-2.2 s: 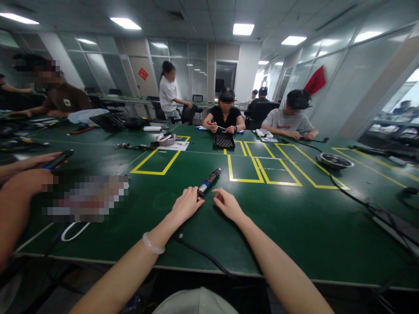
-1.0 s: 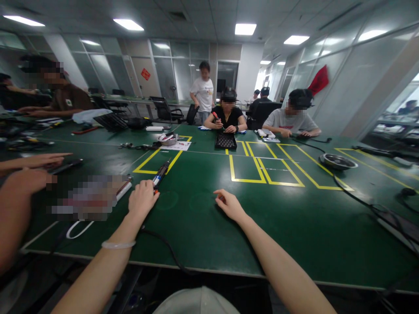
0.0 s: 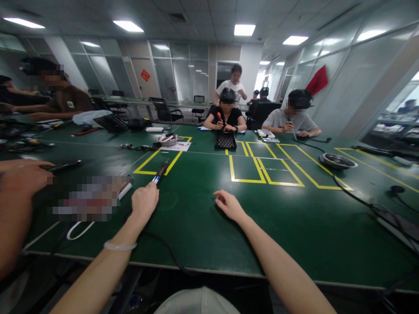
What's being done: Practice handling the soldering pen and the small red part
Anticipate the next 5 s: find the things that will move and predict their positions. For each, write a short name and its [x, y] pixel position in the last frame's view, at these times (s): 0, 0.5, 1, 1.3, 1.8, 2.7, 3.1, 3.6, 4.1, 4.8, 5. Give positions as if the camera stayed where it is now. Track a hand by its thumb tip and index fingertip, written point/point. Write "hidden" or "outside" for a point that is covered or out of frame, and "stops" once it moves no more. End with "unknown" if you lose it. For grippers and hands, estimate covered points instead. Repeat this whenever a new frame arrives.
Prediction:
black and blue corded soldering pen: [159, 174] [159, 176] [157, 180] [157, 180] [157, 180] [159, 178] [161, 176] [193, 181] [216, 188] stops
small red part: hidden hidden [186, 187] [219, 194] [218, 197] [215, 199] stops
left hand: [159, 190]/[154, 189] [158, 189]/[153, 189] [189, 190]/[188, 187] [219, 197]/[223, 192] [217, 196]/[219, 194] [160, 191]/[152, 189] [163, 194]/[156, 189] [192, 199]/[189, 188] [212, 206]/[214, 192] stops
right hand: [217, 201]/[214, 196] [217, 201]/[213, 198] [217, 200]/[214, 197] [220, 191]/[217, 197] [220, 192]/[220, 198] [217, 199]/[217, 197] [217, 199]/[217, 195] [214, 200]/[216, 198] [214, 204]/[213, 203] [217, 202]/[212, 203] [216, 202]/[214, 202]

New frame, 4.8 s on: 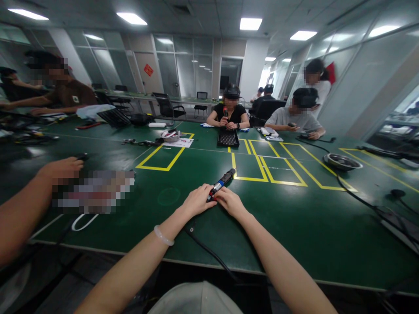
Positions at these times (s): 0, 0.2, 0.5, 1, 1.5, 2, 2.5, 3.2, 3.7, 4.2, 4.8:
black and blue corded soldering pen: [220, 184] [221, 184] [221, 183] [196, 177] [165, 171] [162, 171] [159, 173] [159, 173] [159, 173] [162, 170] [169, 174]
small red part: [214, 197] [216, 199] hidden hidden hidden [159, 184] [175, 177] [219, 198] [217, 195] stops
left hand: [215, 203]/[215, 190] [216, 201]/[215, 190] [215, 200]/[219, 187] [191, 192]/[196, 179] [162, 183]/[162, 173] [160, 185]/[156, 177] [179, 179]/[178, 177] [220, 199]/[219, 199] [216, 196]/[218, 196] [172, 182]/[168, 171] [171, 186]/[165, 181]

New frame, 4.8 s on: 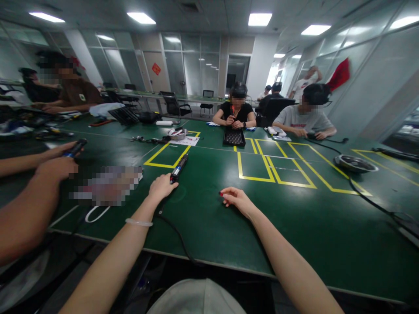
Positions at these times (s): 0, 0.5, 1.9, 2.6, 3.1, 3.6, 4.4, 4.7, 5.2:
black and blue corded soldering pen: [177, 171] [220, 181] [226, 182] [179, 170] [169, 168] [170, 168] [168, 171] stops
small red part: [221, 194] [222, 194] [221, 194] hidden hidden [164, 179] [228, 196] stops
left hand: [178, 183]/[173, 178] [217, 197]/[213, 187] [219, 196]/[216, 188] [177, 183]/[169, 177] [169, 181]/[161, 173] [169, 180]/[163, 180] [230, 197]/[233, 188] [227, 195]/[232, 188] [224, 193]/[228, 186]

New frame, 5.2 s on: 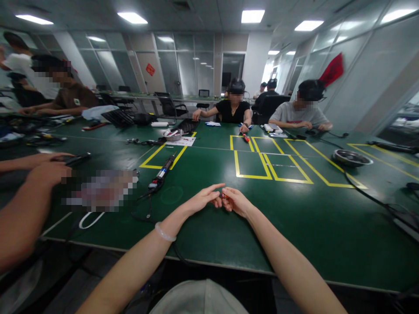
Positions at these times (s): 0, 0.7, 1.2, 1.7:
left hand: [220, 193]/[225, 186] [217, 196]/[222, 184] [169, 181]/[160, 173] [167, 185]/[159, 180]

